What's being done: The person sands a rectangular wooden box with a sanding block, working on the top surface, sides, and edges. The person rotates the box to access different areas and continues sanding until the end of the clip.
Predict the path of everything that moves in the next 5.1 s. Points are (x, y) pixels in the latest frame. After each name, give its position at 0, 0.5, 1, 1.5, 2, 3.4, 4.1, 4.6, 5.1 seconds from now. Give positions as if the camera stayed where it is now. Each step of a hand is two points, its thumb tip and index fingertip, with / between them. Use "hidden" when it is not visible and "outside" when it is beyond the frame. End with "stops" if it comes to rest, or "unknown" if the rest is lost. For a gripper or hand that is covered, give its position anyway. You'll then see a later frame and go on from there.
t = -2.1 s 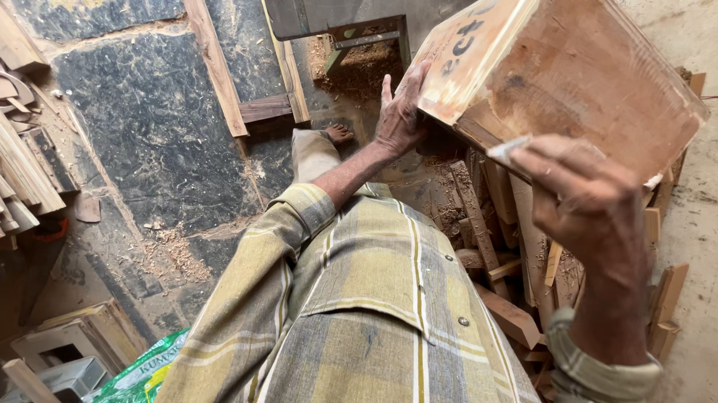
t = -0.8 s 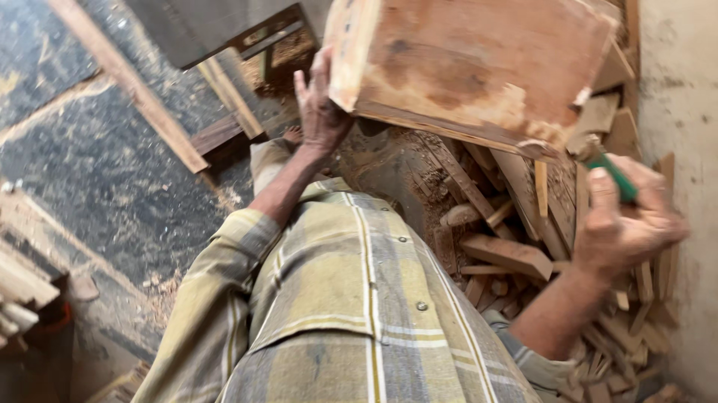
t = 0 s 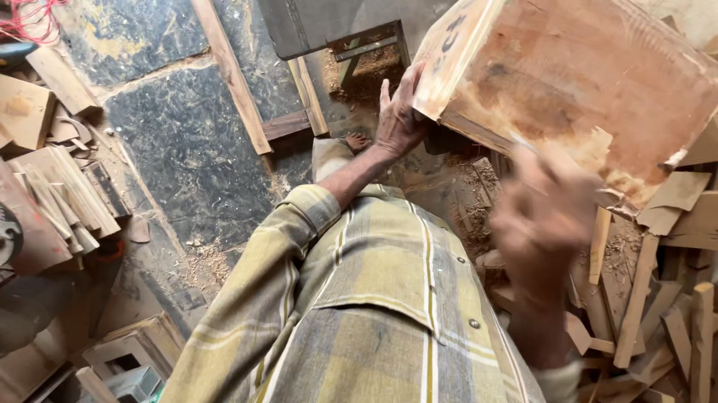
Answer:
wooden speaker box with round hole: (567, 87) (574, 98) (572, 81) (574, 74) (576, 58) (580, 64) (579, 75) (585, 84) (539, 68)
small green-handled scraper: (523, 146) (501, 119) (478, 91) (489, 105) (510, 83) (514, 98) (567, 146) (487, 120) (709, 125)
left hand: (437, 105)/(418, 64) (440, 115)/(425, 66) (440, 106)/(419, 58) (439, 107)/(422, 57) (441, 108)/(425, 59) (443, 114)/(433, 62) (465, 123)/(451, 58) (443, 121)/(442, 73) (424, 84)/(407, 40)
right hand: (526, 183)/(520, 166) (401, 191)/(414, 198) (495, 106)/(491, 100) (498, 126)/(495, 120) (525, 102)/(517, 95) (534, 115)/(525, 111) (585, 158)/(581, 157) (504, 160)/(497, 137) outside

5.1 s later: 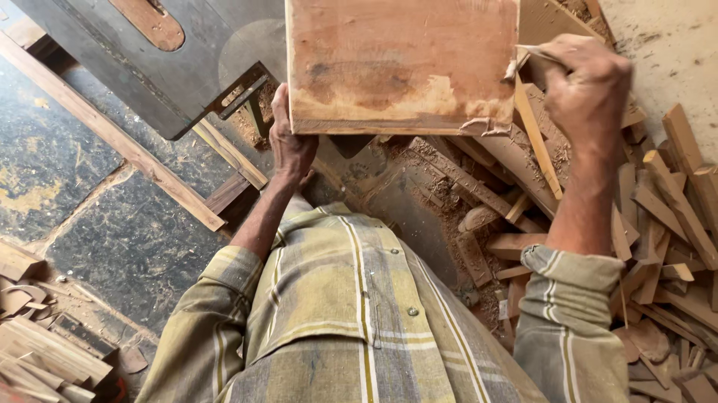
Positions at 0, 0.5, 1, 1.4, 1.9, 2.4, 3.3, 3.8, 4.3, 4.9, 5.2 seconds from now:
wooden speaker box with round hole: (404, 58) (400, 76) (403, 81) (397, 74) (398, 60) (313, 33) (358, 49) (381, 61) (391, 62) (379, 59) (377, 65)
small green-handled scraper: (538, 53) (508, 107) (470, 133) (562, 91) (587, 111) (490, 106) (451, 77) (492, 112) (447, 107) (489, 127) (528, 70)
left hand: (316, 112)/(283, 82) (319, 114)/(296, 96) (320, 112)/(293, 93) (322, 113)/(290, 92) (322, 116)/(300, 103) (269, 101)/(254, 92) (287, 94)/(283, 87) (297, 94)/(285, 84) (301, 92)/(278, 78) (293, 94)/(282, 86) (298, 97)/(291, 88)
right hand: (560, 44)/(547, 46) (515, 102)/(509, 107) (476, 145)/(474, 142) (582, 99)/(565, 94) (576, 124)/(584, 107) (485, 108)/(492, 99) (474, 82)/(459, 82) (511, 110)/(497, 110) (468, 104)/(458, 111) (511, 119)/(493, 119) (529, 73)/(528, 68)

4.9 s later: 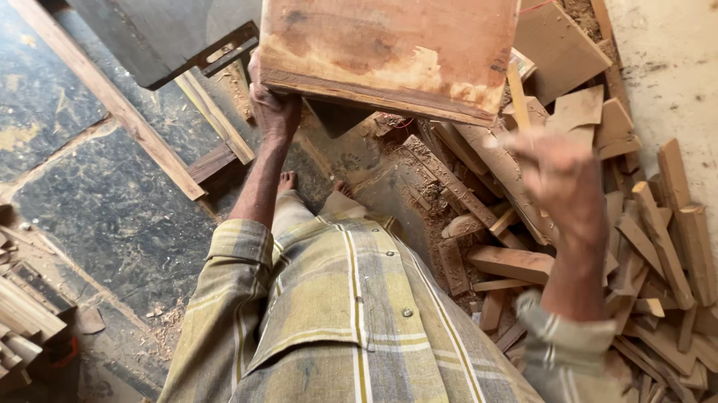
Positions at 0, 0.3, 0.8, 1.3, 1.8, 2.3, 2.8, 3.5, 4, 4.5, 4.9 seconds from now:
wooden speaker box with round hole: (387, 50) (383, 57) (383, 58) (382, 57) (395, 66) (410, 55) (412, 43) (347, 54) (338, 53) (350, 41) (332, 42)
small green-handled scraper: (497, 141) (543, 86) (542, 148) (527, 74) (564, 116) (305, 123) (537, 218) (433, 79) (374, 62) (494, 126) (559, 162)
left hand: (291, 76)/(281, 65) (296, 80)/(289, 69) (292, 84)/(290, 80) (294, 83)/(285, 78) (304, 81)/(293, 73) (303, 75)/(288, 54) (418, 165)/(419, 128) (408, 131)/(408, 126) (401, 122)/(401, 114) (405, 129)/(410, 122) (395, 119)/(396, 101)
right hand: (520, 136)/(502, 132) (543, 89)/(543, 85) (537, 150)/(539, 143) (552, 69)/(536, 70) (568, 111)/(562, 106) (318, 120)/(310, 124) (533, 217)/(546, 208) (451, 80)/(463, 87) (385, 39)/(382, 54) (518, 59)/(516, 62) (557, 157)/(567, 152)

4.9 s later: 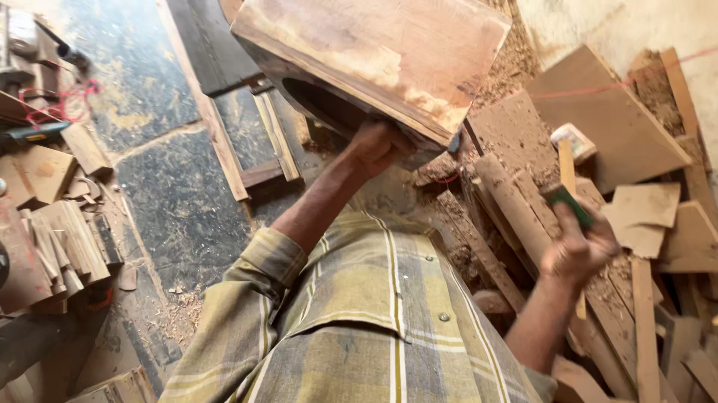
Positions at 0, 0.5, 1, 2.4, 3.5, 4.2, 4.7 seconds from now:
wooden speaker box with round hole: (370, 65) (456, 149) (416, 130) (372, 82) (380, 110) (387, 116) (387, 117)
small green-handled scraper: (567, 205) (585, 245) (571, 276) (392, 152) (309, 43) (304, 76) (299, 65)
left hand: (414, 141)/(418, 124) (430, 99)/(431, 89) (356, 81)/(355, 67) (319, 80)/(336, 72) (344, 98)/(363, 85) (350, 100)/(370, 90) (349, 101)/(370, 92)
right hand: (564, 200)/(575, 197) (536, 179)/(544, 168) (528, 170)/(535, 155) (402, 146)/(395, 146) (314, 39)/(316, 39) (319, 70)/(315, 69) (315, 74)/(300, 68)

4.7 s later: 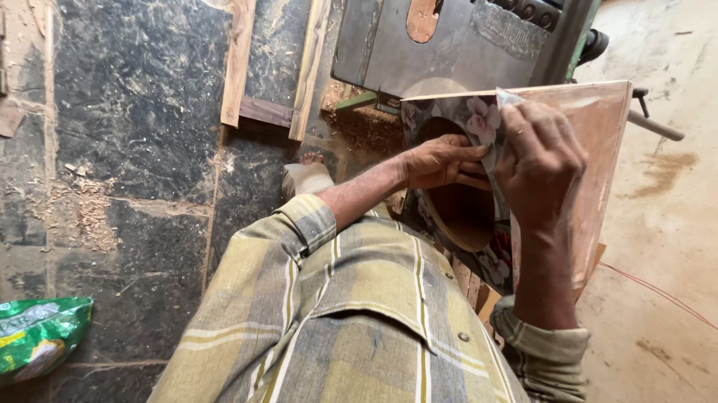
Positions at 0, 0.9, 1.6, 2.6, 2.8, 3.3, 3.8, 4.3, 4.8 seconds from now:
wooden speaker box with round hole: (510, 185) (517, 181) (526, 178) (559, 178) (559, 178) (558, 165) (554, 171) (550, 166) (553, 171)
small green-handled scraper: (508, 100) (509, 192) (581, 118) (616, 179) (591, 116) (552, 183) (542, 189) (534, 184) (551, 173)
left hand: (482, 143)/(496, 146) (484, 146)/(496, 149) (481, 139)/(487, 146) (479, 133)/(519, 88) (466, 177)/(506, 135) (499, 183)/(505, 144) (492, 181)/(513, 141) (488, 181)/(514, 141) (486, 179)/(512, 140)
right hand: (514, 118)/(508, 103) (522, 199)/(522, 193) (589, 117)/(577, 109) (623, 181)/(618, 173) (609, 128)/(602, 125) (554, 197)/(549, 192) (542, 204)/(537, 192) (537, 195)/(534, 190) (548, 187)/(551, 186)

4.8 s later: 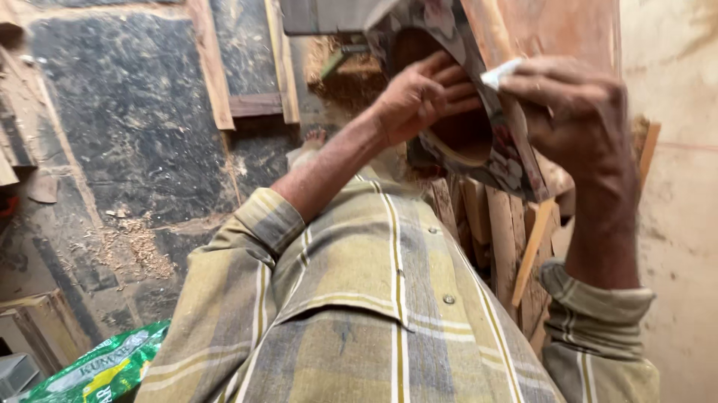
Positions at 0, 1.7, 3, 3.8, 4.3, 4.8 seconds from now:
wooden speaker box with round hole: (505, 73) (495, 95) (495, 78) (497, 75) (496, 83) (508, 95)
small green-handled scraper: (501, 76) (500, 39) outside (505, 24) (522, 75) (624, 139)
left hand: (441, 109)/(463, 54) (436, 99)/(451, 47) (441, 102)/(456, 53) (441, 104)/(455, 55) (438, 103)/(455, 53) (435, 98)/(442, 45)
right hand: (502, 94)/(506, 92) (551, 54)/(537, 49) (543, 4)/(534, 5) (536, 28)/(524, 33) (548, 80)/(542, 81) (617, 142)/(623, 126)

